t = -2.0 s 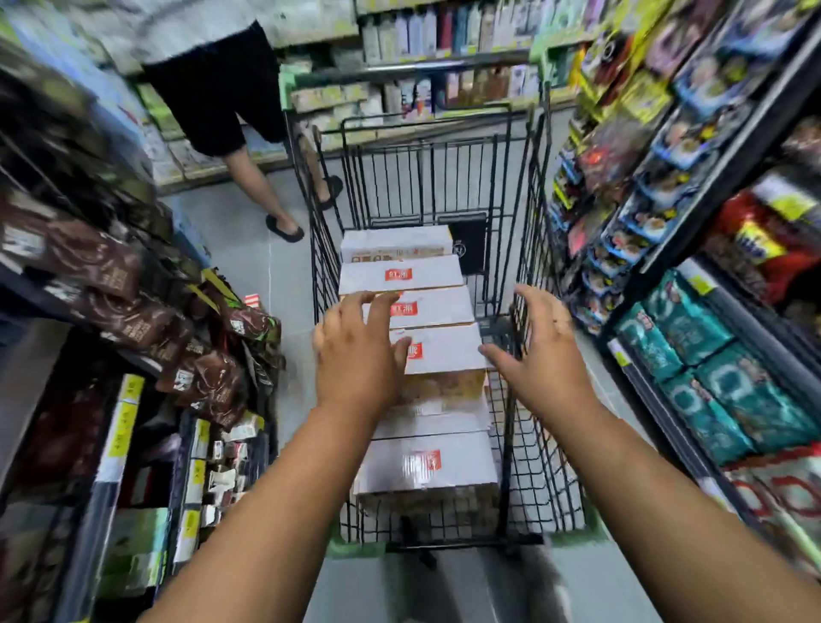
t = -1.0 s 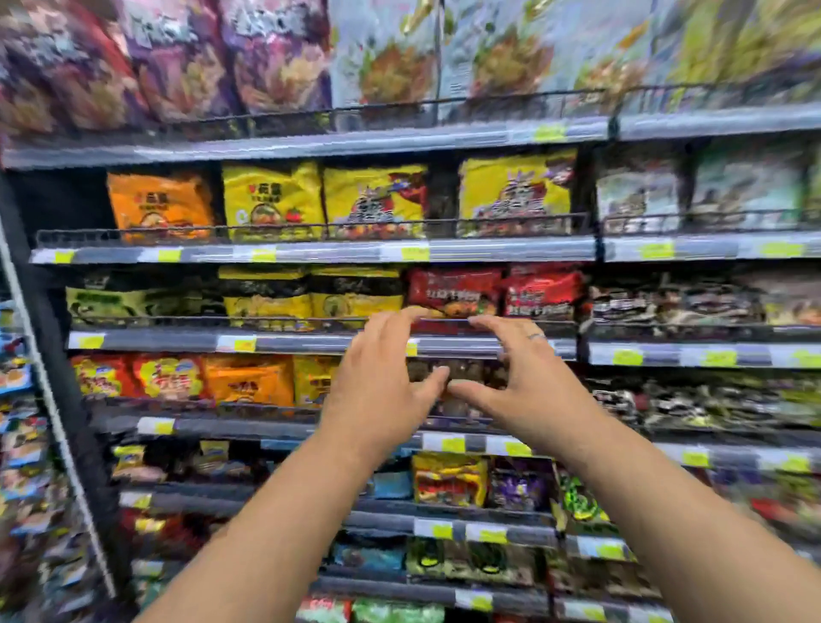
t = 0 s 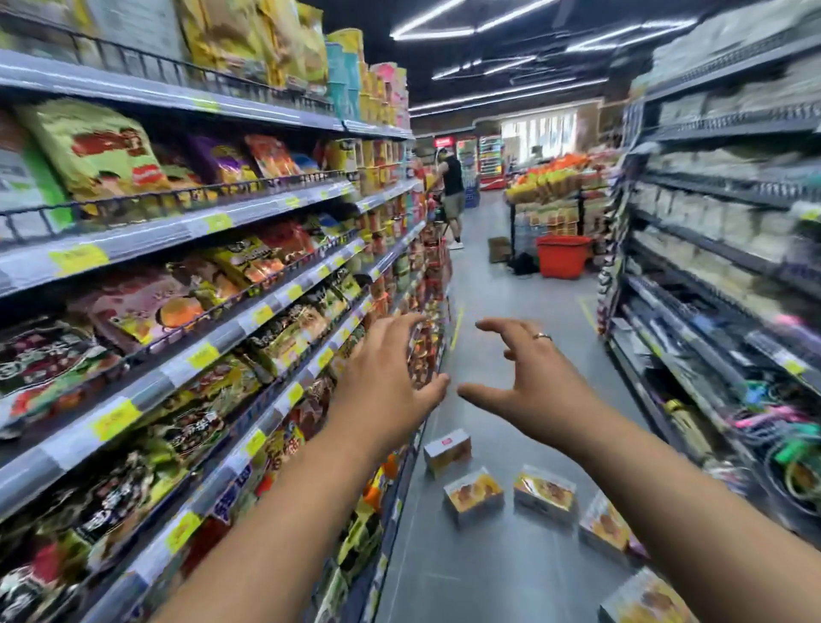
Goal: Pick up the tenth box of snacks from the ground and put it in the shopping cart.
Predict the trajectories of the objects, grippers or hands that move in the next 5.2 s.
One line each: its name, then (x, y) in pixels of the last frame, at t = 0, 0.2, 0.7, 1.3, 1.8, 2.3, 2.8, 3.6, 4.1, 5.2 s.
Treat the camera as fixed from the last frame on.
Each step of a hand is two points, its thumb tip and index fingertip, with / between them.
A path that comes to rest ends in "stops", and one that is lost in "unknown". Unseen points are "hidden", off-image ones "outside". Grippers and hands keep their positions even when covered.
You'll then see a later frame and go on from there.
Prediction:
yellow and white snack box: (473, 495) (473, 495) (473, 495) (473, 495) (473, 495) (473, 495) (472, 491) (465, 352) (436, 272) (361, 395)
left hand: (451, 370)/(425, 308) (486, 350)/(465, 300) (493, 320)/(473, 289) (466, 315)/(453, 295) (466, 367)/(450, 357) (470, 460)/(455, 451) (468, 491)/(443, 490) (456, 355)/(433, 350) (429, 277)/(398, 270) (391, 471)/outside
right hand: (455, 386)/(470, 316) (492, 360)/(503, 306) (505, 309)/(510, 277) (473, 308)/(480, 289) (474, 363)/(485, 356) (478, 456)/(488, 448) (479, 489)/(495, 472) (473, 351)/(491, 339) (452, 270)/(459, 259) (361, 428)/(287, 335)

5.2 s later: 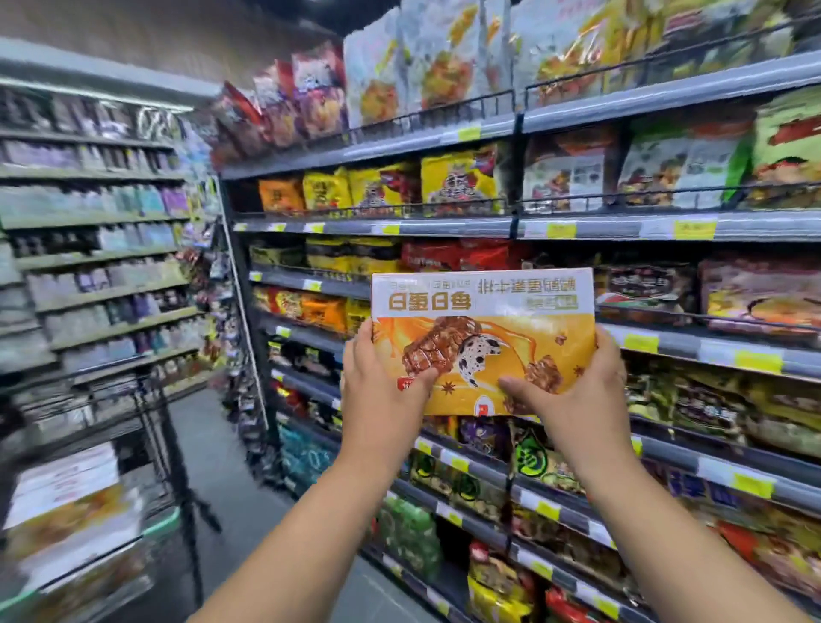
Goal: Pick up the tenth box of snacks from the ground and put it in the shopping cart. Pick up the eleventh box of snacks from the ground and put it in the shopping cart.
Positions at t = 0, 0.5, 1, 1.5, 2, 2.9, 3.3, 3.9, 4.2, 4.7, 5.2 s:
yellow and white snack box: (482, 340) (232, 328) (10, 348) outside outside (32, 519) (36, 518) (34, 418) (34, 418) hidden hidden
left hand: (440, 360)/(368, 308) (197, 363)/(114, 339) outside outside outside (13, 567)/outside (25, 573)/outside (50, 433)/(20, 428) (111, 329)/(93, 315) (208, 318)/(214, 292) (334, 436)/(368, 369)
right hand: (505, 376)/(595, 326) (256, 360)/(311, 309) (71, 380)/(130, 331) outside/(59, 367) (31, 465)/(80, 428) (94, 541)/(114, 516) (93, 543)/(115, 517) (106, 424)/(136, 403) (145, 321)/(179, 306) (220, 326)/(266, 314) (336, 494)/(442, 521)

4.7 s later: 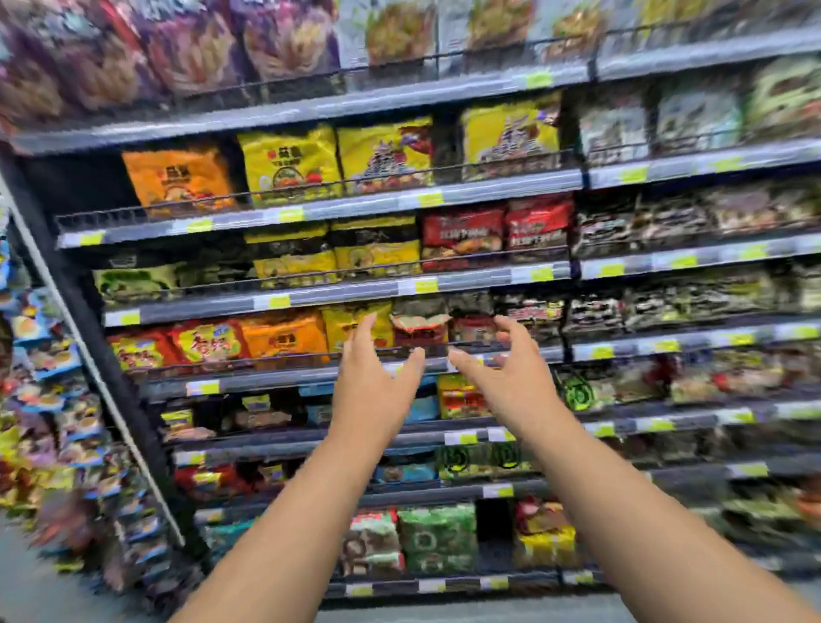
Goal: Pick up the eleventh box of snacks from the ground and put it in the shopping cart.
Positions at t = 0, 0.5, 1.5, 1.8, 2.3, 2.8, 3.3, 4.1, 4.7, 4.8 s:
left hand: (436, 340)/(389, 302) outside outside outside outside outside outside outside outside outside
right hand: (468, 345)/(511, 308) outside outside outside outside outside outside outside outside outside

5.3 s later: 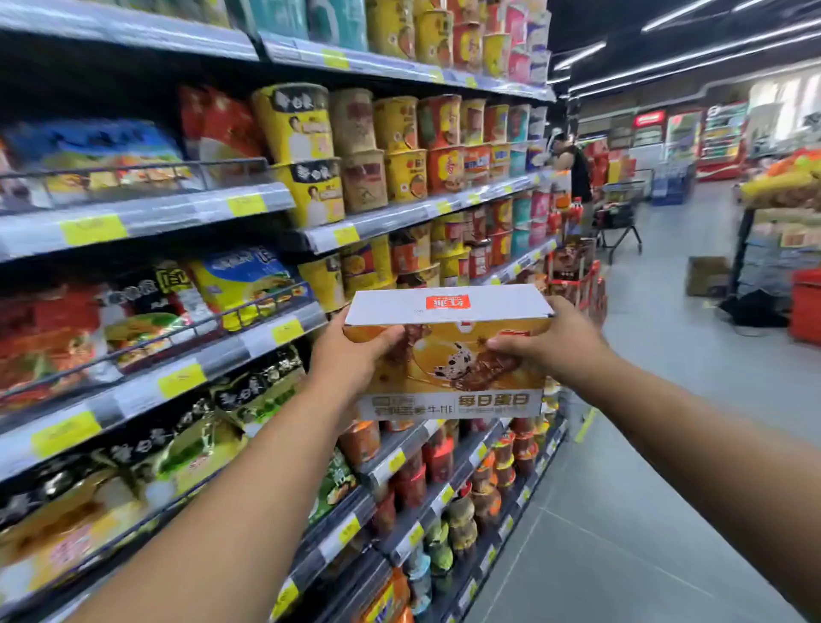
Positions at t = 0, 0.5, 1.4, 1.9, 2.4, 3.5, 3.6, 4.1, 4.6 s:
yellow and white snack box: (449, 351) outside hidden hidden hidden hidden hidden hidden hidden
left hand: (402, 324)/(379, 312) outside unknown
right hand: (479, 340)/(517, 307) outside/(64, 302) unknown

